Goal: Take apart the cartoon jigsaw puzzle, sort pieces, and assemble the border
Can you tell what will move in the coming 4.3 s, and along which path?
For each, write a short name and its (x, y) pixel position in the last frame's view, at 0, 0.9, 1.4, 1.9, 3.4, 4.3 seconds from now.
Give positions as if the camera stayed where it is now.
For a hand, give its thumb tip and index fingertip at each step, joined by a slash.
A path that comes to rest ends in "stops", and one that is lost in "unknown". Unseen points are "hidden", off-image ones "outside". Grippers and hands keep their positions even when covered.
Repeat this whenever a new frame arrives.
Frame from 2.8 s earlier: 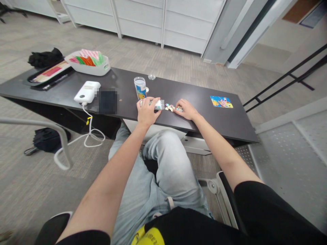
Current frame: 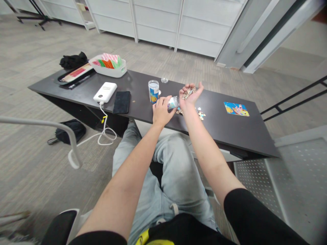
clear puzzle tube with teal and pink label: (171, 103) (170, 102) (170, 101) (169, 100) (163, 98) (159, 97)
left hand: (173, 108)/(171, 97) (172, 106)/(169, 96) (171, 107)/(168, 95) (171, 105)/(167, 94) (170, 98)/(160, 94) (167, 97)/(157, 95)
right hand: (204, 80)/(192, 87) (197, 74)/(187, 84) (198, 72)/(186, 83) (200, 73)/(186, 83) (209, 81)/(203, 91) (178, 109)/(178, 108)

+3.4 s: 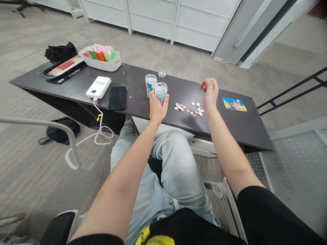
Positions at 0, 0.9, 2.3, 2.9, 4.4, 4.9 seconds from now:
right hand: (208, 75)/(202, 85) (176, 105)/(176, 103) (176, 106)/(177, 108) (188, 105)/(195, 100) (180, 109)/(182, 108) (183, 109)/(181, 110)

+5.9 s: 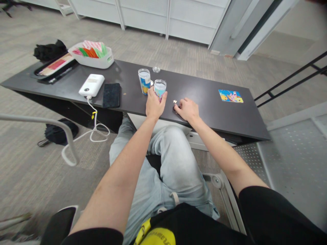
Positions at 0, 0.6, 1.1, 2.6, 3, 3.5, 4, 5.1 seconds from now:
handful of small jigsaw pieces: (180, 106) (183, 102) (190, 100) hidden (171, 76) (169, 76) (168, 75) hidden
left hand: (167, 91)/(156, 87) (167, 92)/(157, 88) (169, 92)/(158, 88) (169, 98)/(161, 88) (169, 98)/(161, 88) (169, 98)/(161, 88) (168, 98)/(161, 88) (170, 95)/(160, 88)
right hand: (176, 105)/(178, 109) (178, 100)/(181, 106) (184, 89)/(187, 99) unknown

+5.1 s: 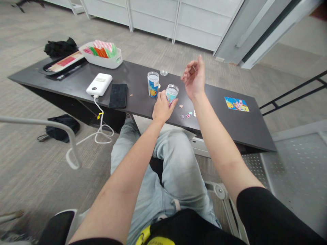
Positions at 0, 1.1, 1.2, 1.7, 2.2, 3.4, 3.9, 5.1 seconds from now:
small jigsaw piece: hidden hidden hidden hidden (202, 111) (206, 107) (180, 83) hidden
right hand: (186, 49)/(185, 70) (187, 111)/(187, 110) (191, 111)/(190, 109) (195, 113)/(196, 108) (200, 113)/(199, 111) (205, 110)/(206, 107) (169, 78)/(179, 76) (205, 113)/(206, 111)

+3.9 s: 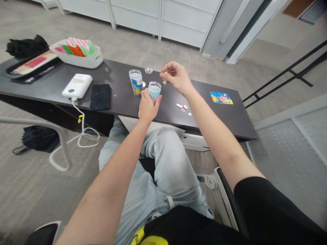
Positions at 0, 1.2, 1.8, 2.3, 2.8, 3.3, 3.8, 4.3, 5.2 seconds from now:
small pink jigsaw piece: hidden (193, 107) (192, 110) (189, 107) (186, 107) (185, 105) (159, 86) hidden hidden
left hand: (162, 95)/(150, 89) (161, 96)/(149, 88) (161, 96)/(150, 89) (161, 96)/(149, 88) (161, 95)/(150, 89) (161, 96)/(150, 88) (164, 98)/(153, 90) (164, 97)/(152, 89) (180, 110)/(178, 103)
right hand: (153, 77)/(162, 73) (193, 109)/(194, 107) (192, 112)/(194, 110) (187, 112)/(188, 107) (185, 111)/(185, 109) (183, 107)/(185, 104) (154, 89)/(159, 81) (193, 111)/(193, 108) (187, 116)/(186, 112)

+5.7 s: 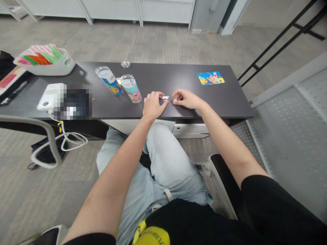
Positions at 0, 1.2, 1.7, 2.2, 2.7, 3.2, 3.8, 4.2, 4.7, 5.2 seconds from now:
small cluster of jigsaw pieces: (165, 98) (163, 98) (163, 100) (166, 103) (170, 114) (146, 86) (130, 77) hidden hidden hidden
small white jigsaw piece: (175, 101) (168, 97) (172, 94) (172, 93) (173, 93) (173, 93) (173, 93) (170, 90) (126, 75) hidden
left hand: (164, 102)/(164, 98) (164, 102)/(166, 99) (165, 103)/(164, 100) (167, 108)/(169, 103) (168, 118)/(170, 117) (142, 88)/(143, 90) (128, 78)/(125, 74) (119, 101)/(121, 99) (144, 179)/(147, 170) (144, 182)/(146, 173)
right hand: (172, 106)/(172, 100) (164, 102)/(170, 97) (166, 98)/(173, 95) (169, 98)/(171, 94) (170, 97)/(172, 93) (169, 97)/(172, 94) (169, 97)/(172, 94) (165, 94)/(170, 90) (120, 80)/(126, 73) (163, 99)/(169, 95)

